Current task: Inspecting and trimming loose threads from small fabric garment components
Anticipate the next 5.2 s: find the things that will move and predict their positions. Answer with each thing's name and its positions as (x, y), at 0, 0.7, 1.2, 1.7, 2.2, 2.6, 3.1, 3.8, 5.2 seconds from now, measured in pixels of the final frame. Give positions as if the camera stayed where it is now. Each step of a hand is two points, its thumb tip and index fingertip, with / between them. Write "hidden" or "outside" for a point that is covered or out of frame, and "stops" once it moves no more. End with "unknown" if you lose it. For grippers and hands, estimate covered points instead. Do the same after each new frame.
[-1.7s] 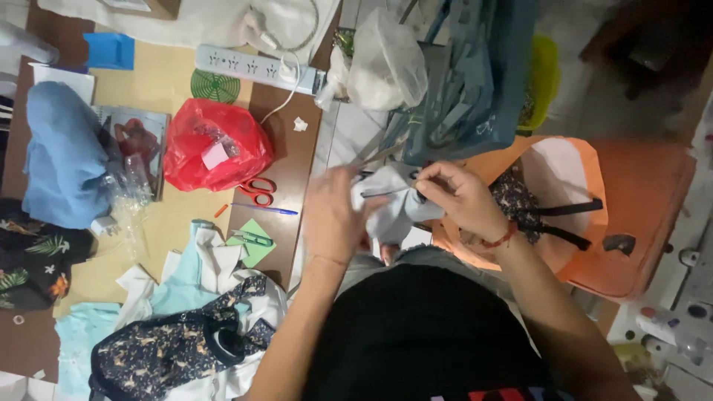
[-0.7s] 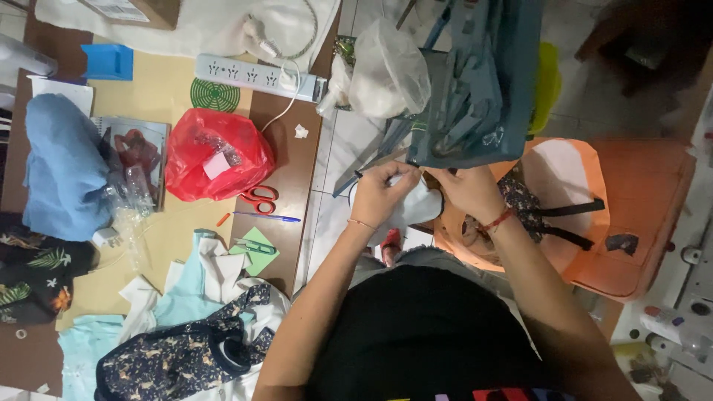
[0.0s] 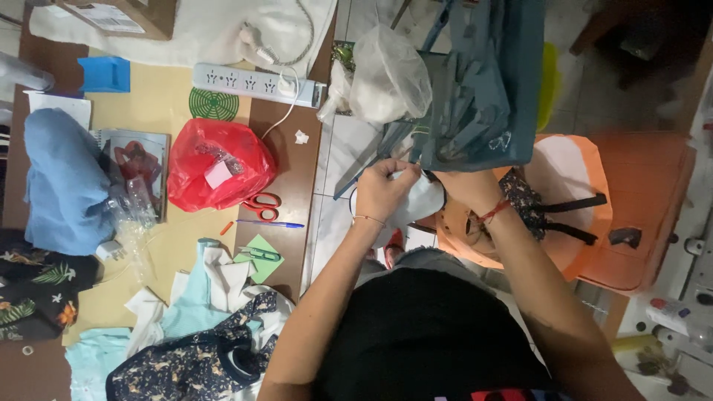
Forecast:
navy patterned baby garment with pale lining: (414, 199) (409, 193) (417, 199) (422, 206) (421, 226) (415, 218) (417, 218) (416, 207) (410, 198)
left hand: (417, 171)/(414, 171) (414, 170)/(413, 169) (416, 171)/(415, 169) (427, 185)/(427, 181) (424, 202)/(423, 196) (414, 196)/(414, 192) (418, 193)/(416, 190) (421, 187)/(422, 184) (415, 172)/(412, 171)
right hand: (422, 155)/(428, 137) (420, 161)/(423, 145) (422, 156)/(421, 157) (439, 179)/(435, 167) (434, 192)/(429, 185) (426, 159)/(428, 148) (422, 160)/(424, 146) (431, 178)/(433, 161) (432, 159)/(441, 148)

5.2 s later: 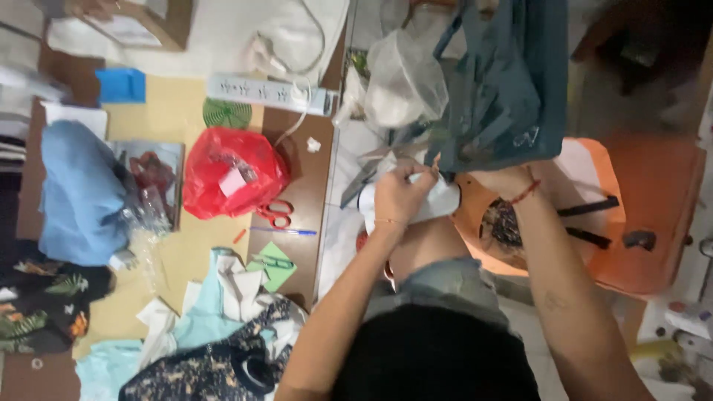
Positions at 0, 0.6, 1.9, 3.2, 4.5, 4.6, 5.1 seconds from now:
navy patterned baby garment with pale lining: (429, 200) (430, 196) (398, 258) (451, 282) (443, 255) (439, 257) (481, 249)
left hand: (433, 174)/(430, 174) (434, 173)/(432, 171) (316, 235)/(321, 242) (413, 236)/(401, 259) (435, 282)/(438, 263) (431, 282)/(426, 278) (485, 234)/(482, 225)
right hand: (449, 162)/(457, 151) (476, 188)/(481, 182) (471, 221)/(459, 216) (476, 366)/(466, 354) (464, 245)/(464, 230) (469, 240)/(467, 239) (492, 219)/(487, 228)

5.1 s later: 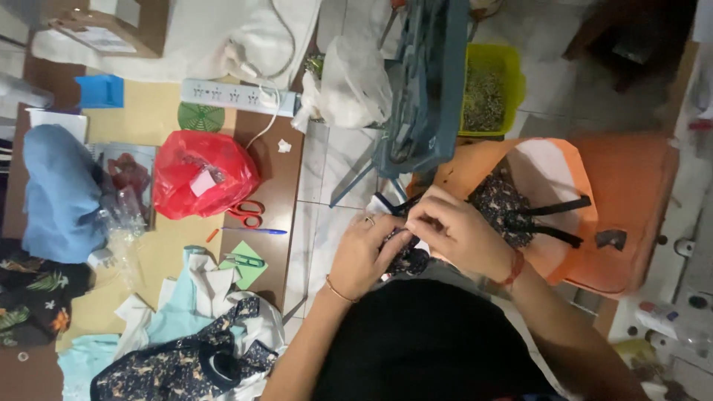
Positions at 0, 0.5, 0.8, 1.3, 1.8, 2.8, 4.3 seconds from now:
navy patterned baby garment with pale lining: (405, 247) (394, 241) (394, 229) (398, 228) (398, 227) (394, 229) (392, 215)
left hand: (411, 233)/(410, 224) (395, 207)/(397, 205) (390, 205)/(390, 201) (387, 212)/(386, 195) (390, 214)/(387, 201) (386, 213)/(384, 202) (390, 186)/(387, 183)
right hand: (412, 218)/(411, 227) (449, 103)/(444, 98) (434, 121)/(443, 128) (402, 174)/(399, 165) (428, 172)/(423, 158) (471, 117)/(476, 114) (397, 175)/(397, 170)

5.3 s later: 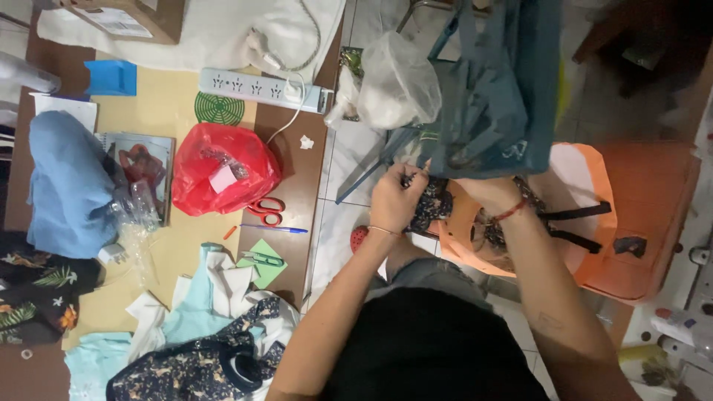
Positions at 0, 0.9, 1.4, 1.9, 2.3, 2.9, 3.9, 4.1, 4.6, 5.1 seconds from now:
navy patterned baby garment with pale lining: (428, 203) (423, 200) (412, 198) (427, 260) (458, 262) (415, 268) outside outside (187, 393) outside
left hand: (426, 173)/(420, 176) (424, 176)/(421, 179) (424, 186)/(420, 184) (439, 254)/(441, 251) (459, 309)/(475, 319) (335, 272)/(348, 265) outside outside outside outside
right hand: (452, 142)/(465, 121) (460, 132)/(474, 105) (473, 179)/(476, 168) (458, 210)/(443, 202) (451, 250)/(433, 226) (458, 295)/(438, 242) outside (165, 388)/(135, 373) (231, 313)/(226, 286) (186, 303)/(185, 294)

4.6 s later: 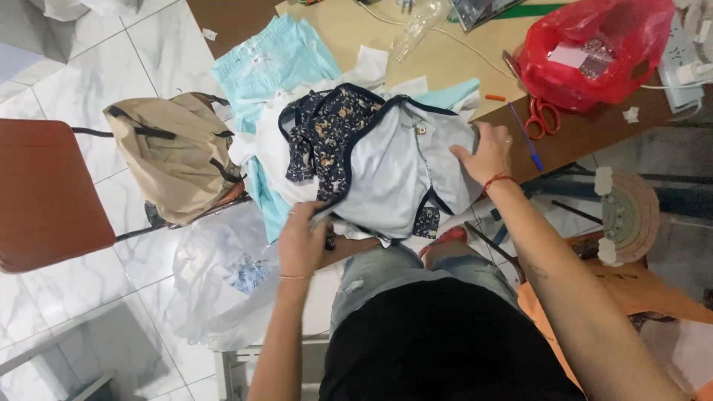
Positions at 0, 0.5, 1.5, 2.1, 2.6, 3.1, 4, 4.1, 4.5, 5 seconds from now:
navy patterned baby garment with pale lining: (379, 165) (386, 171) (386, 149) (382, 150) (366, 142) (352, 139) (383, 149) (383, 144) (391, 137) (403, 143)
left hand: (330, 220)/(324, 207) (235, 173)/(239, 184) (320, 100)/(306, 99) (346, 203)/(333, 180) (345, 188)/(332, 180) (326, 195)/(329, 191) (332, 194)/(324, 179) (328, 146)/(324, 133) (356, 92)/(345, 73) (415, 132)/(414, 109)
right hand: (453, 153)/(474, 132) (527, 113)/(541, 105) (423, 145)/(428, 138) (428, 167)/(433, 153) (331, 71)/(336, 57) (350, 86)/(347, 61) (434, 136)/(435, 132) (442, 116)/(439, 105) (428, 90)/(423, 79) (435, 121)/(438, 115)

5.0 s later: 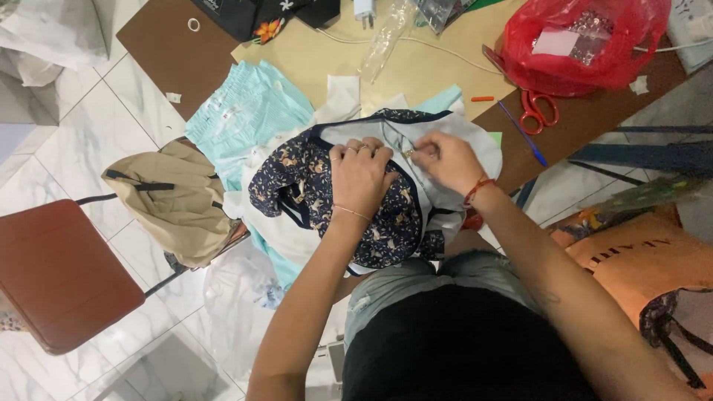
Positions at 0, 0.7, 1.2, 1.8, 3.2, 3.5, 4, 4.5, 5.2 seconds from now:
navy patterned baby garment with pale lining: (384, 189) (382, 192) (375, 189) (376, 189) (374, 187) (373, 189) (371, 188) (374, 191) (364, 190)
left hand: (394, 176)/(387, 156) (389, 163)/(384, 156) (314, 142)/(296, 143) (303, 138)/(293, 130) (399, 180)/(390, 169) (399, 177)/(391, 166) (396, 174)/(393, 167) (396, 148)/(392, 153) (431, 195)/(407, 180)
right hand: (414, 158)/(416, 148) (402, 160)/(401, 157) (400, 165)/(402, 159) (402, 161)/(403, 156) (400, 158)/(401, 157) (402, 163)/(408, 162) (402, 162)/(405, 162) (405, 161)/(405, 157) (414, 177)/(415, 172)

